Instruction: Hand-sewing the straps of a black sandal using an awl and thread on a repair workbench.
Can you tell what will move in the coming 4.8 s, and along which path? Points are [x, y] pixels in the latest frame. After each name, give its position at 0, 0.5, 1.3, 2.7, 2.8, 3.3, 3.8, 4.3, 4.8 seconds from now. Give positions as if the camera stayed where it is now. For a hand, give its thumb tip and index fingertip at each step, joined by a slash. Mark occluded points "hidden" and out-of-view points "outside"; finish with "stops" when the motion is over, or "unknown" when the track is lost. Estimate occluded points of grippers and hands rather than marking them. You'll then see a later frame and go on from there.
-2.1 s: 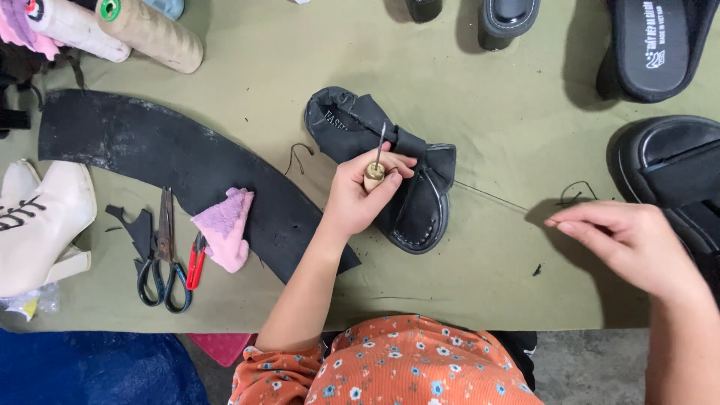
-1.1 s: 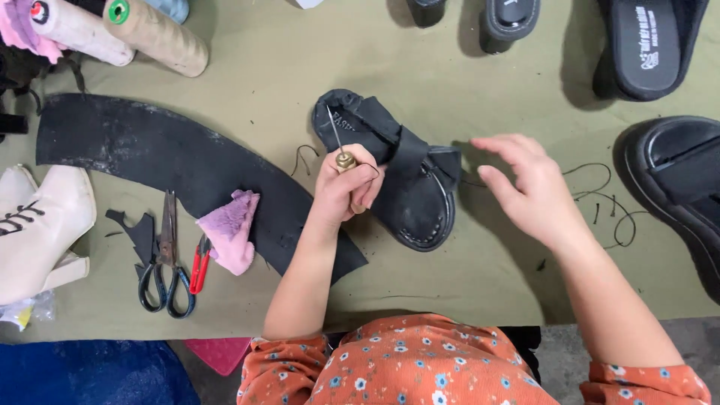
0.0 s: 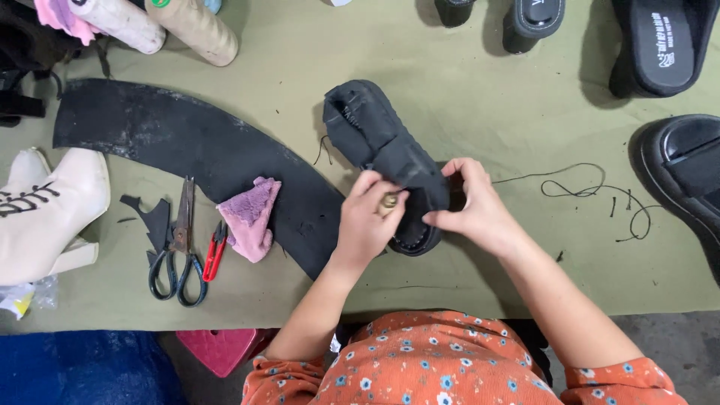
black strappy sandal: [388, 161] [386, 150] [386, 153] [419, 123] [418, 126] [424, 133] [411, 126] [397, 140] [406, 133]
wooden-handled awl: [389, 202] [365, 208] [365, 212] [394, 162] [385, 158] [289, 188] [421, 186] [390, 204] [362, 192]
left hand: [405, 194]/[401, 190] [386, 208]/[390, 202] [391, 214]/[391, 201] [419, 175]/[419, 183] [412, 170]/[410, 177] [311, 207]/[310, 212] [440, 179]/[444, 155] [403, 196]/[403, 182] [388, 203]/[389, 182]
right hand: [426, 224]/[446, 175] [410, 218]/[436, 174] [415, 222]/[435, 180] [489, 166]/[497, 137] [490, 169]/[499, 139] [489, 167]/[498, 136] [468, 181]/[479, 137] [451, 211]/[450, 167] [460, 189]/[444, 177]

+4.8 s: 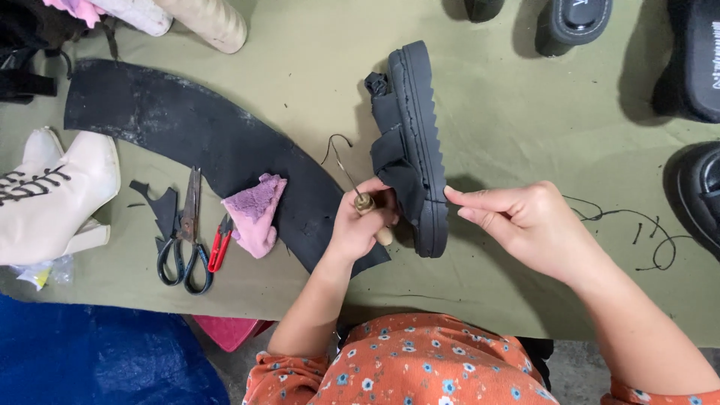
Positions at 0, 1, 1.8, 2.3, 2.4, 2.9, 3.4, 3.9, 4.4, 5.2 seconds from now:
black strappy sandal: [412, 149] [429, 137] [435, 133] [433, 132] [433, 131] [434, 135] [429, 137] [471, 127] [495, 148] [495, 148]
wooden-handled awl: [363, 202] [397, 195] [416, 207] [417, 204] [417, 201] [410, 201] [405, 196] [435, 161] [403, 166] [388, 177]
long black sewing thread: [591, 211] [583, 205] [587, 205] [602, 202] [603, 202] [601, 200] [602, 203] [558, 166] [657, 229] [624, 211]
left hand: [390, 215]/[392, 194] [426, 216]/[434, 182] [454, 211]/[445, 213] [455, 210]/[443, 217] [455, 210]/[441, 213] [442, 209]/[430, 226] [435, 210]/[420, 227] [461, 168]/[468, 173] [400, 164]/[451, 129] [423, 182]/[405, 143]
right hand: [466, 214]/[449, 198] [505, 176]/[482, 193] [541, 182]/[513, 191] [567, 169]/[541, 173] [567, 169]/[540, 173] [556, 179]/[529, 181] [574, 173]/[550, 175] [619, 139]/[605, 146] [526, 169]/[583, 104] [565, 157]/[567, 145]

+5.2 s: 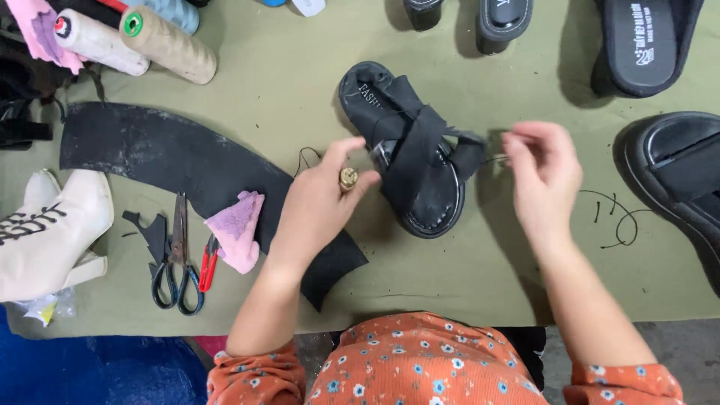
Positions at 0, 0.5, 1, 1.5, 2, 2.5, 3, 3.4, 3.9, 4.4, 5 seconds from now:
black strappy sandal: [409, 149] [409, 149] [412, 117] [412, 113] [401, 125] [404, 128] [432, 119] [430, 120] [413, 134] stops
wooden-handled awl: [348, 178] [392, 183] [402, 189] [400, 186] [397, 187] [408, 186] [413, 186] [415, 185] [421, 181] stops
long black sewing thread: [579, 189] [544, 188] stops
left hand: [379, 179]/[361, 145] [387, 194]/[403, 166] [399, 197]/[409, 179] [395, 192]/[407, 176] [393, 193]/[405, 176] [400, 192]/[408, 180] [407, 194]/[395, 195] [403, 192]/[395, 197] [401, 185]/[401, 191] [416, 174]/[404, 191] [412, 180]/[403, 194]
right hand: [513, 143]/[513, 132] [480, 201]/[468, 185] [430, 199]/[469, 183] [435, 198]/[468, 182] [437, 199]/[465, 180] [444, 187]/[460, 160] [434, 206]/[448, 177] [437, 207]/[475, 152] [437, 186]/[478, 168] [427, 191]/[475, 173] [429, 192]/[476, 173]

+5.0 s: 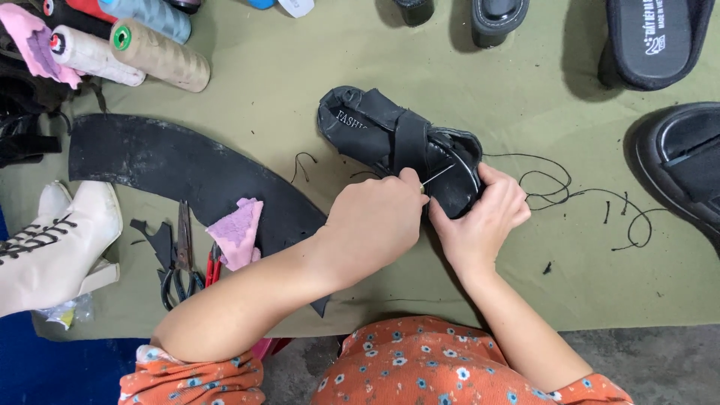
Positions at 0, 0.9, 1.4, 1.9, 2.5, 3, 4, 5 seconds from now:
black strappy sandal: [403, 146] [405, 145] [405, 144] [405, 140] [405, 143] [402, 141] [406, 136] [417, 124]
wooden-handled awl: [420, 187] [423, 187] [433, 177] [438, 170] [442, 169] [438, 177] [441, 171] [448, 166]
left hand: [408, 188]/[400, 203] [400, 191]/[401, 202] [409, 195]/[407, 194] [415, 189]/[410, 189] [421, 184]/[415, 180] [432, 187]/[416, 197] [420, 192]/[415, 180] [432, 180]/[427, 176]
right hand: [430, 196]/[478, 175] [433, 200]/[481, 176] [431, 188]/[480, 173] [431, 186]/[479, 173] [432, 186]/[477, 173] [432, 188]/[476, 174] [432, 185]/[476, 174] [440, 178]/[479, 172]

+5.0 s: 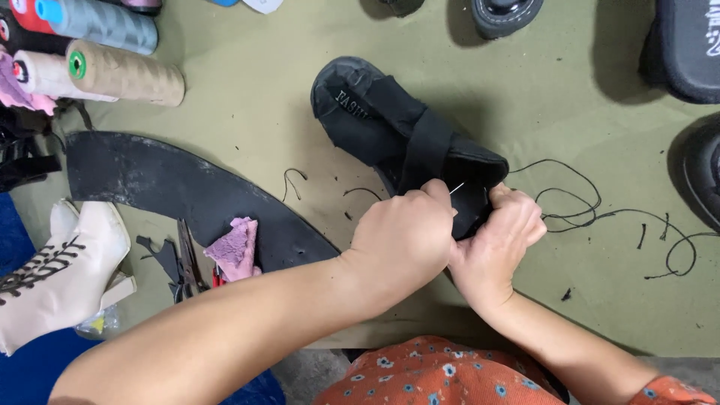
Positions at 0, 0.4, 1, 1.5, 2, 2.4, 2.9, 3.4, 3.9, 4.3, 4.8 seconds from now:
black strappy sandal: [412, 144] [389, 177] [408, 172] [411, 173] [407, 185] [414, 179] [415, 163] [417, 160] [419, 149] [420, 144] [419, 137]
wooden-handled awl: [450, 195] [388, 240] [425, 235] [436, 213] [434, 213] [380, 292] [431, 218] [438, 203] [451, 186] [459, 180] [461, 175]
left hand: [431, 215]/[426, 205] [398, 246]/[385, 256] [433, 252]/[428, 221] [433, 226]/[444, 210] [429, 227]/[422, 186] [382, 319]/[385, 254] [428, 237]/[437, 199] [433, 218]/[438, 192] [435, 201]/[426, 198] [444, 197]/[427, 192] [431, 198]/[433, 182]
right hand: [441, 207]/[488, 197] [439, 253]/[462, 231] [457, 226]/[501, 209] [477, 206]/[508, 194] [475, 207]/[501, 195] [484, 195]/[511, 186] [472, 191]/[506, 185] [473, 188]/[507, 181] stops

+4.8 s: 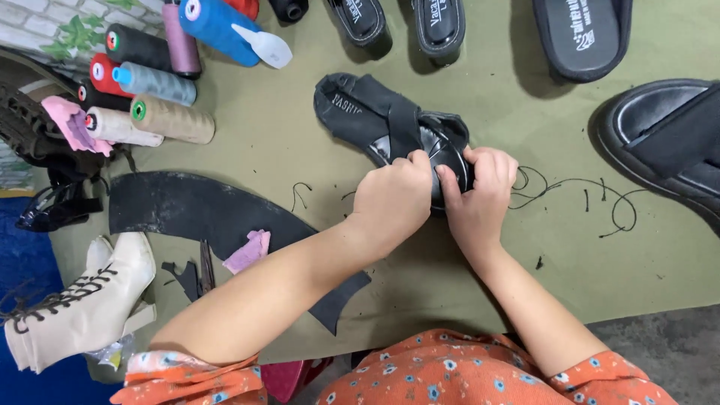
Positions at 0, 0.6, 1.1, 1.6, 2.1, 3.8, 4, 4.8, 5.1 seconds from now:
black strappy sandal: [394, 135] [411, 126] [410, 115] [407, 112] [409, 109] [389, 194] [389, 194] [387, 192] [383, 195]
wooden-handled awl: [429, 161] [416, 169] [410, 167] [416, 174] [434, 169] [408, 243] stops
long black sewing thread: [544, 187] [544, 187] [544, 187] [544, 187] [544, 187] hidden [590, 169] [477, 218] [478, 218]
left hand: [408, 180]/[409, 170] [416, 182]/[402, 177] [416, 168]/[396, 177] [422, 179]/[401, 173] [440, 174]/[419, 172] [402, 257]/[394, 252] [402, 256]/[393, 252] [407, 253]/[399, 246] [408, 253]/[399, 249]
right hand: [438, 165]/[464, 159] [447, 174]/[444, 150] [448, 170]/[445, 150] [448, 169]/[447, 150] [454, 170]/[456, 151] unknown

